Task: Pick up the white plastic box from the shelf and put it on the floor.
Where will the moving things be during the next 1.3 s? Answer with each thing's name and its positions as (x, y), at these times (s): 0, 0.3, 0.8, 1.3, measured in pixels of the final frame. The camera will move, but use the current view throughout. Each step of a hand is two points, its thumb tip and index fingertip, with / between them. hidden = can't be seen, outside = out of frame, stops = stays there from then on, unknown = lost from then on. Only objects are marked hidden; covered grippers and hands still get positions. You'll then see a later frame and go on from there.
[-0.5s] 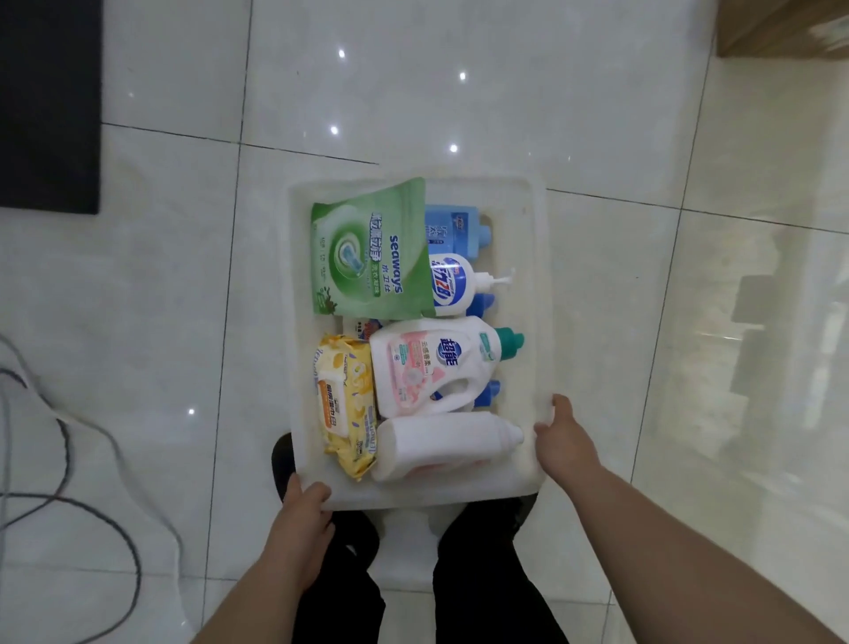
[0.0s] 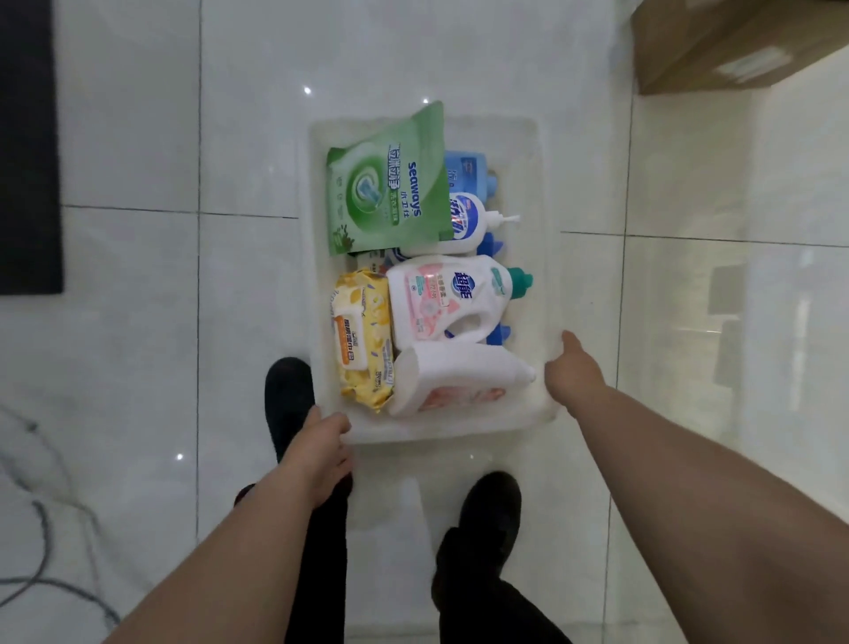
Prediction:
white plastic box of cleaning products: (428, 279) (445, 235) (532, 223) (606, 261)
left hand: (350, 431)/(350, 410) (340, 376)/(323, 351) (386, 290)/(351, 260) (475, 253)/(477, 236)
right hand: (554, 363)/(568, 331) (553, 329)/(575, 302) (567, 370)/(591, 361) (553, 399)/(564, 402)

